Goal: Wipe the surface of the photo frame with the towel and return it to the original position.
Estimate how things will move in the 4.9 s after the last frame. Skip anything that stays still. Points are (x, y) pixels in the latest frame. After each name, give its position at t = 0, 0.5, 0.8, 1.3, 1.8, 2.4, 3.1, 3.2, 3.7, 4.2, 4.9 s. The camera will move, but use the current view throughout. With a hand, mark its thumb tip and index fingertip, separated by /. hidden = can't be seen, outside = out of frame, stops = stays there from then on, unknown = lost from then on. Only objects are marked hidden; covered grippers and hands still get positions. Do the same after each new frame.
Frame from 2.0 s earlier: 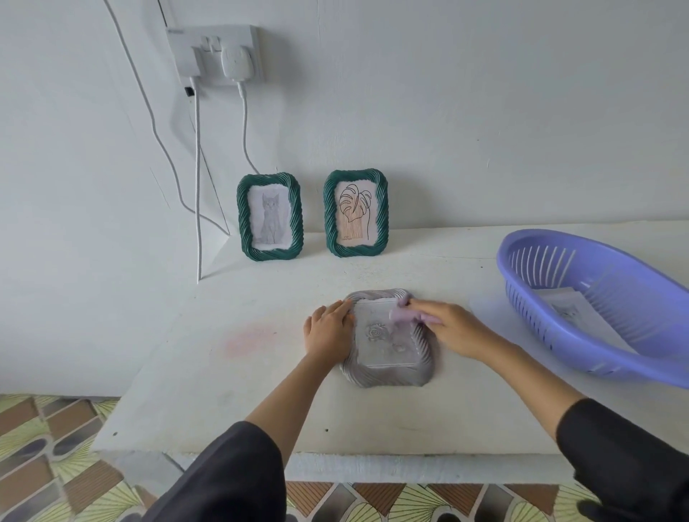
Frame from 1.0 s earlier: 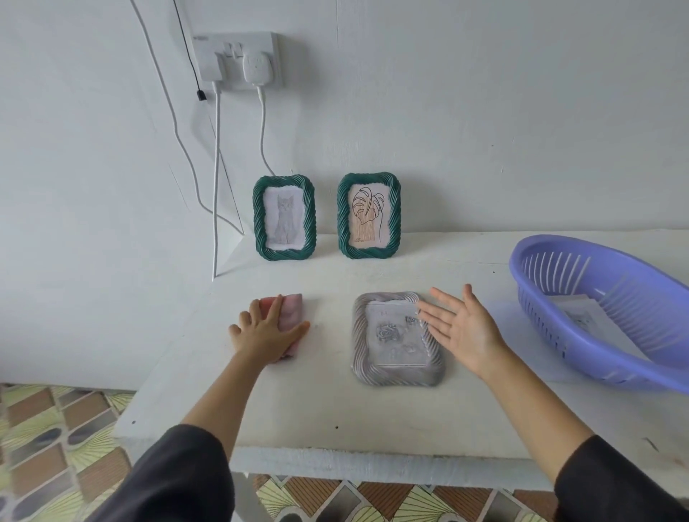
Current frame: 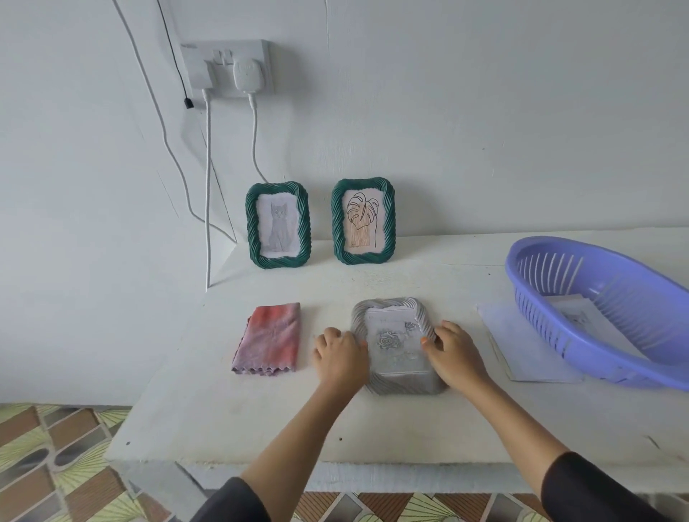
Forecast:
grey photo frame: (397, 346) (404, 325) (432, 278) (463, 199) (453, 212) stops
left hand: (358, 341)/(350, 345) (374, 329)/(372, 313) (399, 281)/(399, 267) (437, 214)/(435, 201) (433, 228)/(432, 214) (429, 236)/(430, 224) (429, 237)/(430, 225) (428, 238)/(431, 226) (429, 237)/(430, 226) (429, 238)/(428, 227) (428, 243)/(426, 232)
right hand: (425, 339)/(431, 348) (432, 325)/(433, 319) (454, 282)/(454, 274) (480, 205)/(468, 201) (467, 221)/(464, 214) (474, 234)/(469, 223) (466, 209)/(464, 200) (466, 209)/(464, 201) (467, 213)/(462, 205) (467, 215)/(463, 207) (471, 218)/(474, 210)

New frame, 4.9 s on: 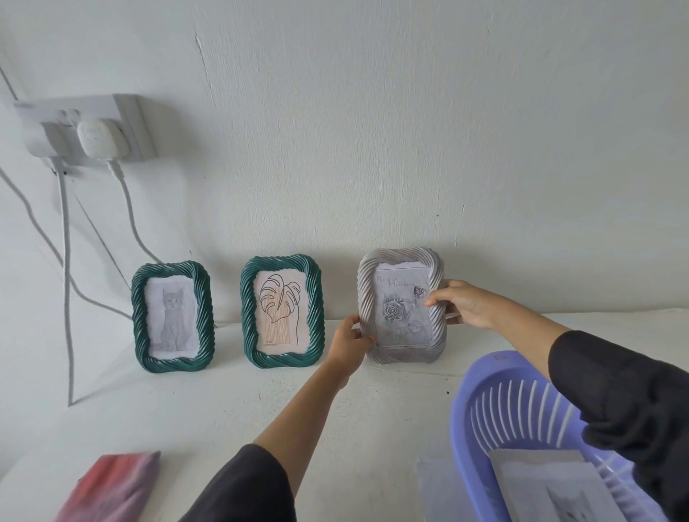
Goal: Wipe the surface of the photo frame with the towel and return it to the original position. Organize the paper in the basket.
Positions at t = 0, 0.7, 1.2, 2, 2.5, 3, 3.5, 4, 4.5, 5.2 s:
stack of paper sheets: (444, 491) (444, 491) (444, 491) (444, 491) (478, 521) (479, 519) (461, 511) (548, 490) outside outside
purple plastic basket: (557, 452) (557, 452) (557, 452) (557, 452) (596, 472) (608, 501) outside outside outside outside
left hand: (369, 340)/(369, 322) (364, 346)/(363, 324) (371, 351)/(351, 317) (389, 458)/(393, 456) outside outside outside (581, 497)/(551, 438) (488, 488)/(452, 434) (481, 486)/(464, 428)
right hand: (425, 306)/(427, 297) (422, 297)/(422, 288) (432, 302)/(446, 280) (464, 434)/(458, 375) outside/(463, 499) outside/(461, 485) outside/(463, 476) (532, 418)/(518, 410) (653, 514)/(623, 484) outside/(574, 446)

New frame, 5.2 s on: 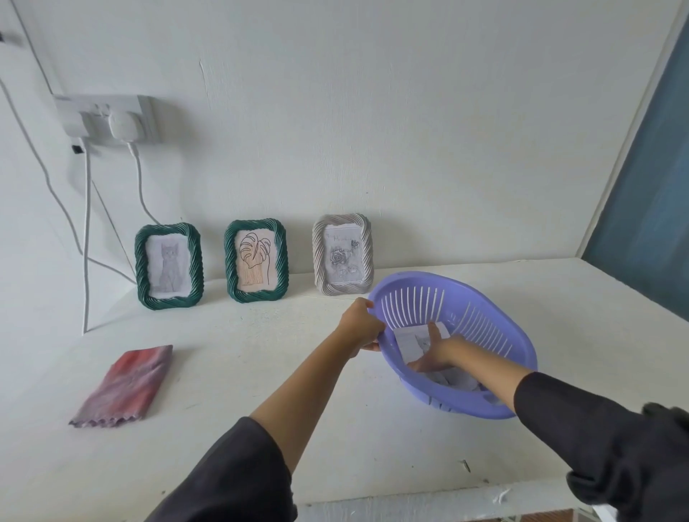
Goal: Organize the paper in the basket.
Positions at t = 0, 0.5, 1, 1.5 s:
purple plastic basket: (452, 344) (449, 342) (436, 331) (437, 331)
left hand: (379, 326)/(374, 305) (377, 326)/(374, 307) (364, 316)/(366, 298) (361, 317)/(357, 300)
right hand: (400, 365)/(436, 315) (502, 319)/(488, 300) (488, 313)/(473, 297) (475, 311)/(474, 295)

